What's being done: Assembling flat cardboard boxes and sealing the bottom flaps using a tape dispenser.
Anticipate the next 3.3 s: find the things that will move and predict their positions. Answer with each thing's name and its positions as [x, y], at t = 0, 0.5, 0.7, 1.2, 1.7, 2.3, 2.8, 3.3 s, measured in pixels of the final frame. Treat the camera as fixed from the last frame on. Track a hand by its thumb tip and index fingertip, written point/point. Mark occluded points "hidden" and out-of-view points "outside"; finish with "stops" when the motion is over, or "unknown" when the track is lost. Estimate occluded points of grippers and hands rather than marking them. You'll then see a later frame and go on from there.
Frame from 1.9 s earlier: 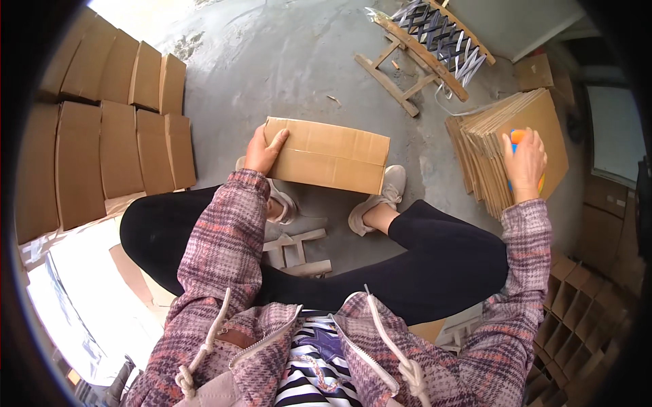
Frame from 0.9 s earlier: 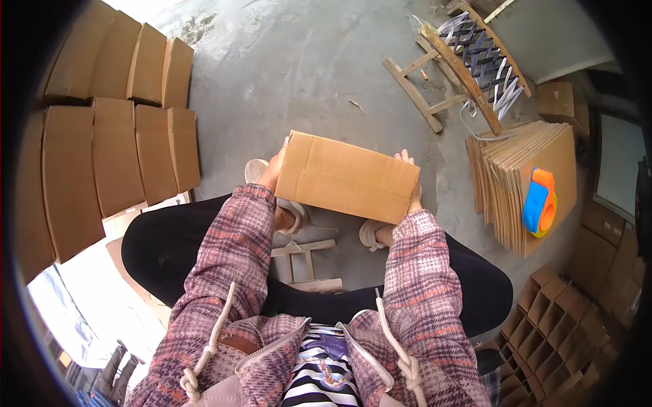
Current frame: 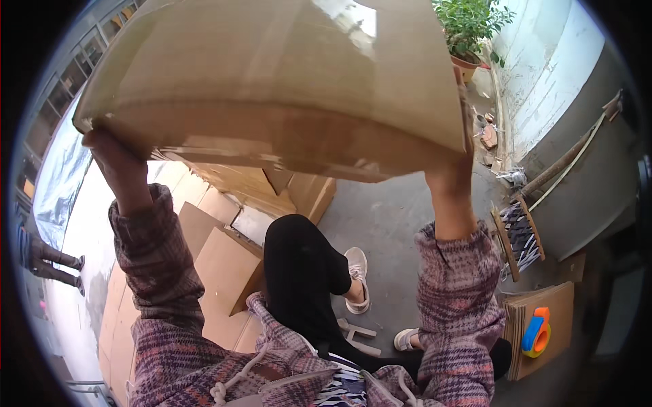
taped brown cardboard box: [280, 86] [198, 63] [218, 51] hidden hidden hidden hidden hidden
blue and orange tape dispenser: [536, 332] [536, 332] [536, 332] [537, 329] [537, 333] [534, 372] [531, 369] [534, 347]
foldable brown cardboard box: [545, 326] [545, 326] [545, 326] [545, 326] [546, 320] [546, 327] [542, 315] [478, 276]
left hand: [83, 139]/[111, 104] [134, 74]/[116, 72] [142, 90]/[127, 75] [483, 286]/[488, 280] [519, 307]/[520, 305] [528, 311]/[530, 306] [532, 311]/[533, 303] [411, 318]/[428, 301]
right hand: [460, 94]/[423, 67] [233, 61]/[246, 43] [236, 80]/[251, 53] [544, 330]/[545, 332] [528, 338]/[536, 343] [536, 366]/[533, 368] [530, 369]/[527, 370] [522, 320]/[530, 318]

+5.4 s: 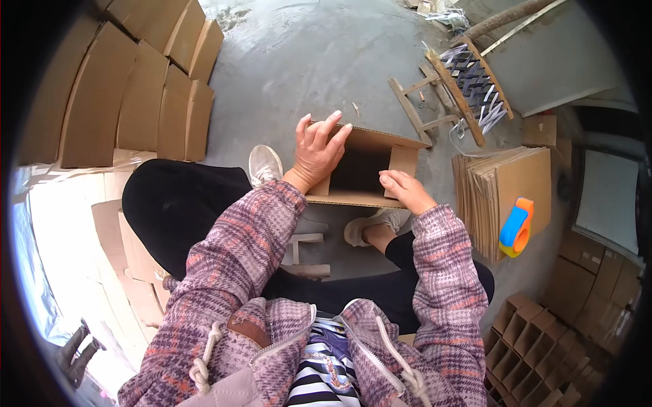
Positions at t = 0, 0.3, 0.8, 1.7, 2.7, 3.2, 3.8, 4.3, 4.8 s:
foldable brown cardboard box: [362, 166] [365, 163] [361, 171] [346, 166] [356, 177] [355, 179] [353, 176] [355, 170] [358, 177]
left hand: [338, 142]/[348, 125] [343, 135]/[346, 121] [331, 191]/[338, 155] [313, 177]/[295, 158] [357, 195]/[337, 152] [352, 185]/[341, 136] [357, 172]/[352, 131] [359, 173]/[363, 148] [363, 177]/[367, 152]
right hand: [381, 184]/[385, 174] [379, 199]/[393, 199] [394, 177]/[428, 169] [392, 156]/[400, 141] [375, 130]/[381, 115] [377, 156]/[389, 143] [371, 162]/[392, 151] [368, 158]/[392, 148] [517, 215]/[523, 221]

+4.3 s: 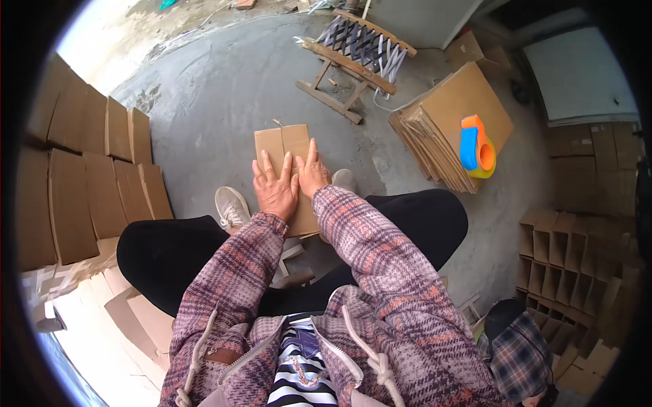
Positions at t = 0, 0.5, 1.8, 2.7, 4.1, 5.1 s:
blue and orange tape dispenser: [476, 148] [472, 143] [269, 137] [266, 138] [297, 140] [290, 139]
foldable brown cardboard box: [287, 175] [290, 179] [276, 190] [276, 190] [300, 181] [294, 182]
left hand: [295, 176]/[287, 153] [299, 177]/[291, 155] [266, 163]/[266, 155] [250, 132]/[259, 138] [270, 165]/[263, 165] [312, 205]/[324, 187]
right hand: [298, 159]/[316, 140] [469, 137]/[481, 140] [278, 137]/[291, 136] [276, 135]/[292, 133] [301, 141]/[324, 135] [282, 144]/[310, 139]

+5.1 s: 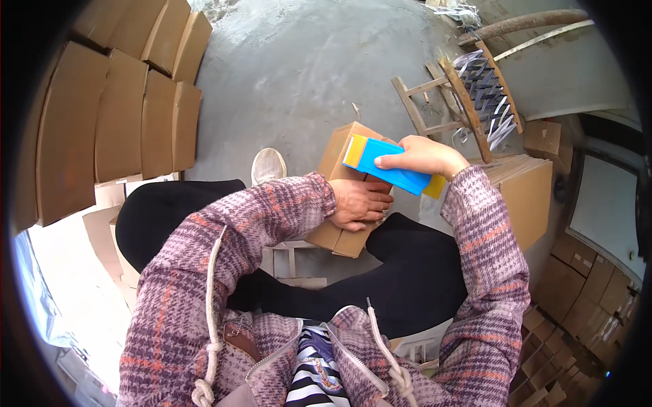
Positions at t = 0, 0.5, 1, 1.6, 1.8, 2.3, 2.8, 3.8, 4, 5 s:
blue and orange tape dispenser: [390, 166] [390, 166] [390, 170] [404, 181] [403, 181] [404, 182] [403, 183] [431, 199] [423, 197] [411, 194]
left hand: [363, 227]/[382, 215] [363, 220]/[378, 213] [356, 220]/[377, 214] [354, 219]/[379, 214] [352, 220]/[378, 213] [346, 242]/[372, 222] [325, 253]/[362, 236] [323, 252]/[358, 238] [323, 253]/[356, 239] [366, 214]/[376, 164]
right hand: [379, 166]/[400, 166] [381, 165]/[401, 168] [380, 168]/[403, 173] [404, 182]/[418, 183] [403, 180]/[417, 184] [403, 181]/[415, 184] [401, 184]/[412, 182] [431, 198]/[437, 199] [425, 198]/[431, 197] [417, 200]/[411, 192]

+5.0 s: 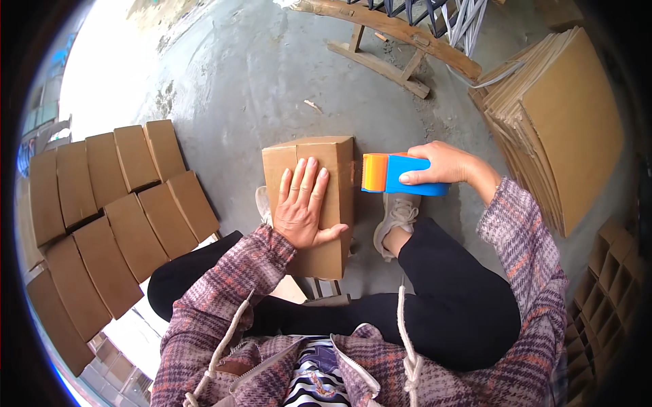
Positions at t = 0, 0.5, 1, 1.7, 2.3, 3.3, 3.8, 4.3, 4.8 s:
blue and orange tape dispenser: [403, 174] [390, 171] [380, 147] [373, 125] [307, 233] [300, 196] [305, 187] [306, 182] [298, 185]
foldable brown cardboard box: [310, 206] [307, 206] [305, 218] [315, 151] [298, 149] [298, 149] [289, 158] [277, 171] [286, 165]
left hand: [345, 227]/[323, 170] [346, 225]/[327, 168] [344, 219]/[325, 169] [300, 181]/[280, 161] [245, 211]/[264, 204] [271, 178]/[280, 180] [290, 174]/[296, 176] [303, 228]/[294, 224] [311, 221]/[287, 189]
right hand: [406, 182]/[411, 167] [371, 175]/[397, 163] [369, 147]/[397, 141] [358, 126]/[380, 129] [302, 261]/[327, 218] [285, 214]/[324, 180] [289, 204]/[329, 170] [286, 198]/[330, 160] [277, 205]/[322, 163]

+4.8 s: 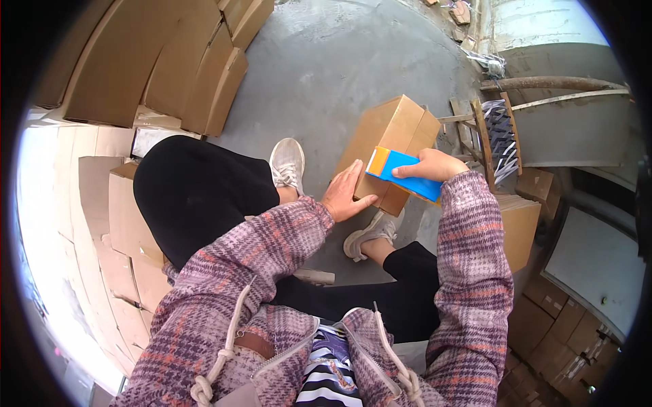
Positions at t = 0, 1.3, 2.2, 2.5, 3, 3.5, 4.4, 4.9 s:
blue and orange tape dispenser: [404, 174] [408, 177] [432, 195] [429, 196] [439, 209] [407, 189] [408, 189] [421, 215]
left hand: [374, 199]/[359, 164] [383, 212]/[403, 208] [376, 201]/[392, 172] [389, 211]/[402, 164] [381, 212]/[403, 168] [379, 212]/[403, 176] [383, 209]/[407, 174] [408, 130]/[417, 100]
right hand: [396, 175]/[417, 173] [402, 178]/[418, 173] [432, 198]/[438, 194] [430, 199]/[432, 195] [441, 213]/[438, 209] [405, 184]/[411, 187] [391, 170]/[397, 171] [420, 214]/[412, 211]

